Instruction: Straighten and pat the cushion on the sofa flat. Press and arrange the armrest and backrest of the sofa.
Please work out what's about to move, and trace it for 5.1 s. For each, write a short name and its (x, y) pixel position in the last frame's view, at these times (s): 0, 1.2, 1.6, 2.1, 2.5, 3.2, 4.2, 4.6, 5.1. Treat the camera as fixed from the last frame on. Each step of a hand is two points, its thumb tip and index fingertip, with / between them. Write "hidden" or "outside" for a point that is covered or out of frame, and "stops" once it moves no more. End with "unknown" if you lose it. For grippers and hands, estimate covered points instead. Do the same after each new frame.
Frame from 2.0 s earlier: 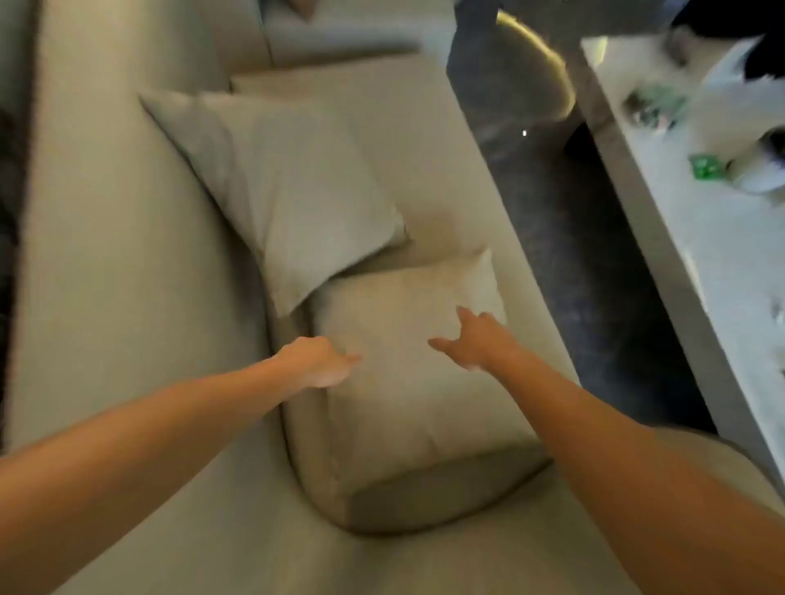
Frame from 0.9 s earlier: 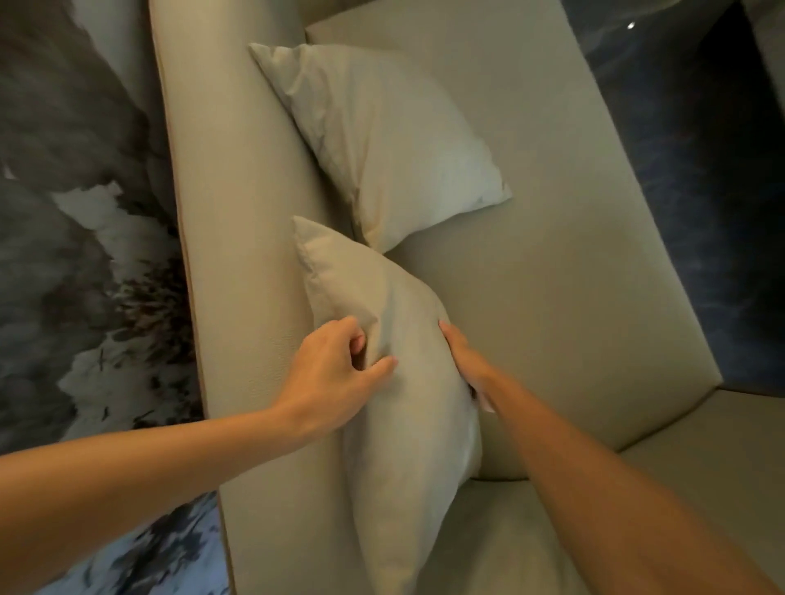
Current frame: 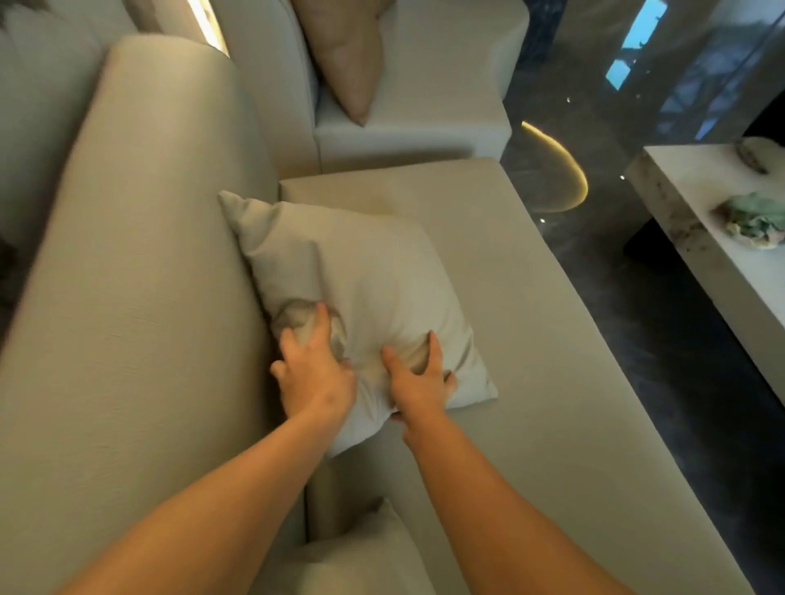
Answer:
light grey cushion: (356, 558) outside (275, 488) stops
light grey cushion: (362, 307) (295, 255) stops
left hand: (343, 356)/(322, 300) outside unknown

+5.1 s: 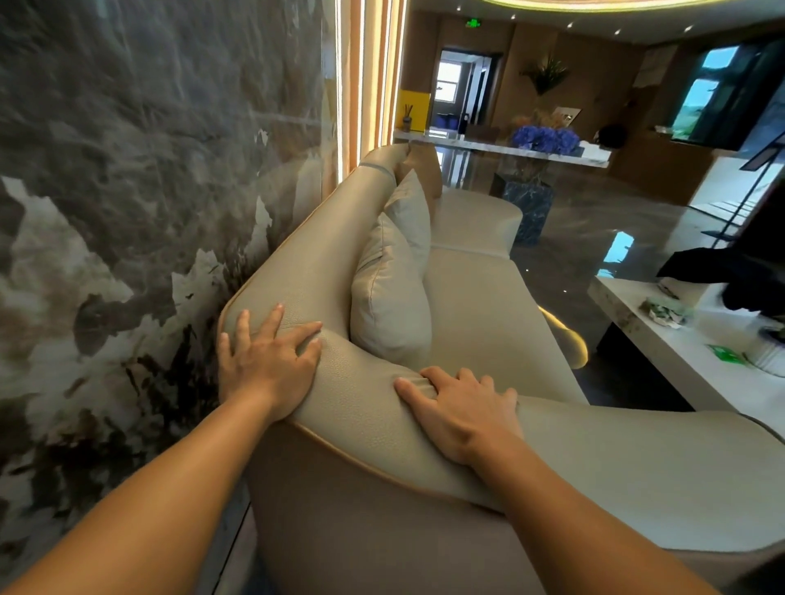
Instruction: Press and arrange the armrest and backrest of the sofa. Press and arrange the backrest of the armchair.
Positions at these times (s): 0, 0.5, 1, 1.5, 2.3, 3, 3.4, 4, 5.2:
left hand: (320, 338)/(319, 318) (348, 351)/(311, 324) (350, 384)/(329, 345) unknown
right hand: (403, 374)/(419, 373) (423, 387)/(451, 367) (430, 425)/(452, 385) unknown

